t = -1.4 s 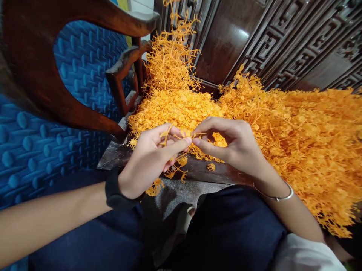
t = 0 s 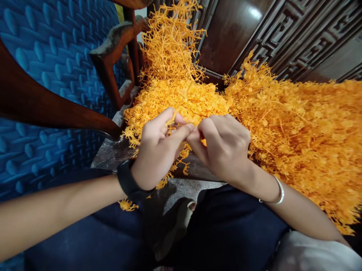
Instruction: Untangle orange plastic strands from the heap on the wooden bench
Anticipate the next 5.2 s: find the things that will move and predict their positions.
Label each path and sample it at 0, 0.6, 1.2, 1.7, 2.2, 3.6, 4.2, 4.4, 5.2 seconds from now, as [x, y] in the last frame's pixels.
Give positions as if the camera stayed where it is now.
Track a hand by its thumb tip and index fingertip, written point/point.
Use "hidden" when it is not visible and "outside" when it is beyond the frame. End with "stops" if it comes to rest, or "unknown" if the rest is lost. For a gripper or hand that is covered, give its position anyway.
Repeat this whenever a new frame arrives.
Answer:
branched orange plastic strand: [171, 166] [158, 156] [151, 162] [161, 160] [160, 163] [165, 161] [174, 161] [176, 162] [179, 179]
left hand: [194, 126]/[184, 131] [176, 115]/[166, 120] [198, 125]/[186, 124] [198, 137]/[187, 124] [183, 101]/[194, 119] [197, 128]/[187, 135] [197, 128]/[186, 134] [200, 126]/[188, 134] [199, 143]/[193, 149]
right hand: [194, 130]/[200, 139] [227, 92]/[222, 103] unknown

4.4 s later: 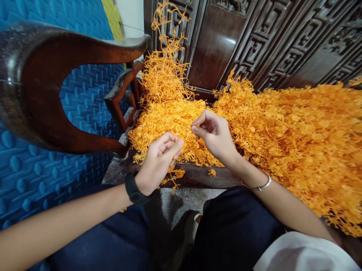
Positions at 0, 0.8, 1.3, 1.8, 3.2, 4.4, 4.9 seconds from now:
branched orange plastic strand: [170, 172] [174, 186] [166, 134] [206, 180] [190, 190] [175, 191] [177, 194]
left hand: [186, 141]/[178, 148] [188, 155]/[184, 160] [161, 99]/[185, 126] [230, 209]/[207, 214] unknown
right hand: [190, 129]/[196, 130] [204, 118]/[201, 108] [201, 120]/[198, 136] [204, 128]/[175, 113] [198, 150]/[167, 144] [221, 105]/[221, 112] [193, 138]/[189, 138]

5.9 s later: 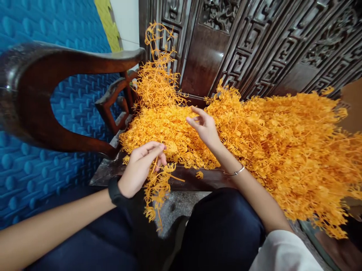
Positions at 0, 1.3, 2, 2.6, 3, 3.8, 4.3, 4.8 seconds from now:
branched orange plastic strand: [158, 184] [154, 182] [153, 182] [152, 181] [156, 186] [150, 181] [147, 182] [141, 185]
left hand: [168, 146]/[166, 154] [164, 143]/[162, 151] [162, 146]/[160, 154] [162, 145]/[160, 153] [162, 156]/[160, 166] [159, 142]/[158, 149] [157, 141]/[158, 145] [159, 138]/[157, 145]
right hand: [185, 120]/[188, 108] [170, 134]/[170, 132] [173, 127]/[173, 127] [168, 129]/[173, 130] [195, 107]/[195, 108] [160, 134]/[167, 137] [184, 115]/[185, 107] [162, 147]/[167, 147]

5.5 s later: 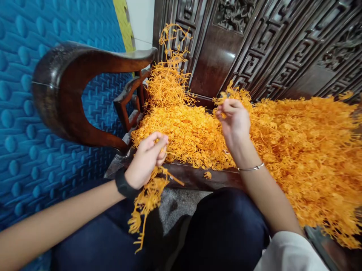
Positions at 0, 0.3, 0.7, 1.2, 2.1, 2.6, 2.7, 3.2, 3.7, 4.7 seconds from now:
branched orange plastic strand: [150, 192] [169, 177] [180, 169] [180, 169] [162, 198] [159, 197] [158, 198] [162, 184] [169, 176] [164, 181]
left hand: [173, 135]/[166, 143] [179, 142]/[181, 148] [178, 148]/[183, 128] [189, 155]/[187, 122] [180, 144]/[168, 160] [177, 140]/[165, 154] [173, 141]/[162, 156] [174, 141]/[174, 155] [183, 148]/[175, 134] [185, 152]/[181, 165]
right hand: [212, 111]/[214, 112] [204, 117]/[205, 112] [198, 119]/[202, 119] [179, 159]/[185, 150] [185, 135]/[192, 143] [181, 131]/[185, 138] [187, 127]/[189, 133] [202, 119]/[201, 105] [182, 151]/[179, 136] [193, 135]/[201, 133]

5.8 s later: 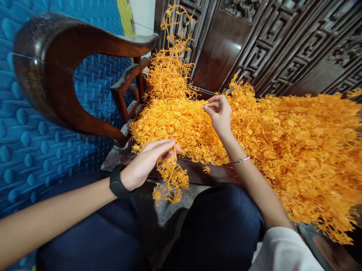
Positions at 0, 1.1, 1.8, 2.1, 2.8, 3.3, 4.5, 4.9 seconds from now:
branched orange plastic strand: [171, 176] [182, 161] [180, 171] [174, 159] [176, 170] [177, 166] [176, 163] [175, 167]
left hand: [176, 142]/[182, 153] [185, 150]/[181, 145] [182, 153]/[183, 158] [178, 154]/[175, 160] [185, 162]/[182, 168] [177, 144]/[183, 147] [188, 152]/[186, 154] [185, 155]/[185, 161]
right hand: [205, 106]/[208, 102] [181, 142]/[179, 139] [177, 146]/[178, 145] [176, 142]/[181, 144] [207, 109]/[207, 109] [193, 142]/[187, 137] [182, 138]/[186, 138] [222, 104]/[225, 106]

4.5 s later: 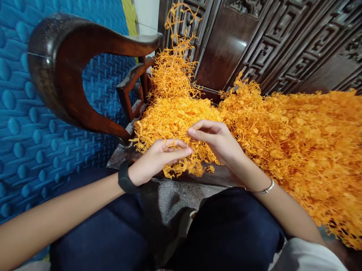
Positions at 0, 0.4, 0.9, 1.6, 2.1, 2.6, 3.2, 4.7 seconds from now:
branched orange plastic strand: [180, 161] [179, 164] [176, 156] [165, 146] [163, 146] [157, 147] [155, 142] [156, 147]
left hand: [192, 150]/[191, 152] [189, 153]/[190, 159] [183, 143]/[185, 150] [184, 140]/[180, 137] [180, 132]/[182, 138] [176, 137]/[180, 137] [180, 140]/[169, 137] [170, 132]/[176, 146]
right hand: [187, 135]/[191, 135] [227, 101]/[230, 104] [207, 111]/[209, 106] [178, 135]/[183, 130] [179, 119]/[188, 122] [208, 105]/[213, 99] [175, 136]/[176, 137] [187, 117]/[185, 115]

